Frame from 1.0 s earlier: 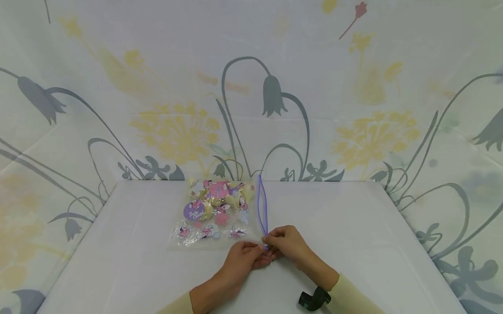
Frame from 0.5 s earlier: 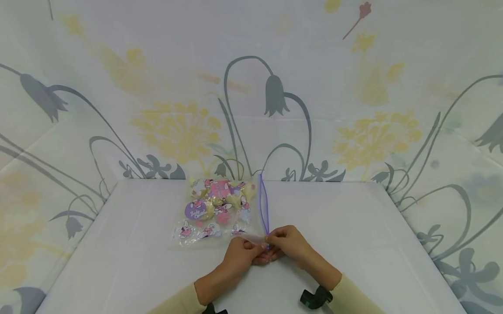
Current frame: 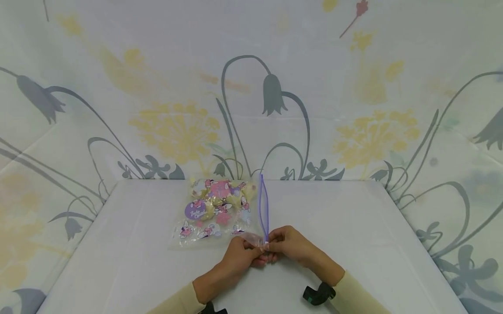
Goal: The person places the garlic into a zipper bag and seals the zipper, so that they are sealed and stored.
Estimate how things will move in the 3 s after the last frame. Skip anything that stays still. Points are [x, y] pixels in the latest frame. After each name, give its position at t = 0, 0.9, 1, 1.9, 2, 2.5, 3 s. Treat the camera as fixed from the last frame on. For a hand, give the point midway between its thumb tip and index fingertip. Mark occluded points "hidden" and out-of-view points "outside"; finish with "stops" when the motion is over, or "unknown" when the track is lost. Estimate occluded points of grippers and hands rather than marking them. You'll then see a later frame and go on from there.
patterned zipper bag of garlic with purple seal: [222, 211] [223, 211] [223, 211] [233, 210] [234, 209] [243, 209] [248, 209]
left hand: [268, 246] [267, 248] [267, 248] [275, 248] [277, 249] [286, 254] [295, 248]
right hand: [267, 247] [268, 231] [268, 228] [278, 198] [280, 195] [286, 183] [286, 180]

